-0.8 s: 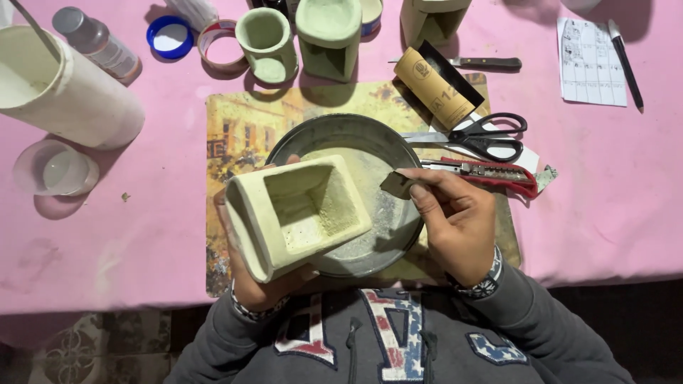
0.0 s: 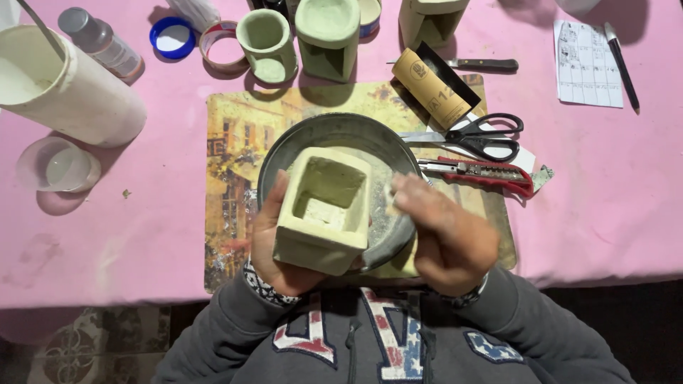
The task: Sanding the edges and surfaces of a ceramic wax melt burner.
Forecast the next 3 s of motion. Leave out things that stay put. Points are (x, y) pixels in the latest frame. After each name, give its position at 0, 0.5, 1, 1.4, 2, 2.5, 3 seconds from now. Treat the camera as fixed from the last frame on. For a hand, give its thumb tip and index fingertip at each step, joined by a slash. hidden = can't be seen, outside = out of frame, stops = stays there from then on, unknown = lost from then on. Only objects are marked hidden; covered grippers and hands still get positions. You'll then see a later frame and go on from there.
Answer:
pale green square ceramic wax burner: (324, 211) (320, 213) (320, 210) (314, 214) (312, 212) (316, 211) (311, 216)
small piece of sandpaper: (393, 198) (368, 199) (362, 202) (362, 205) (354, 209) (360, 190) (389, 173)
left hand: (274, 174)/(343, 170) (278, 176)/(338, 172) (281, 175)/(340, 173) (277, 179)/(335, 173) (274, 175)/(334, 173) (277, 175)/(333, 169) (271, 179)/(327, 172)
right hand: (433, 230)/(404, 196) (408, 222)/(375, 198) (411, 229)/(370, 205) (407, 232)/(368, 209) (396, 248)/(360, 211) (395, 217)/(366, 186) (417, 189)/(397, 164)

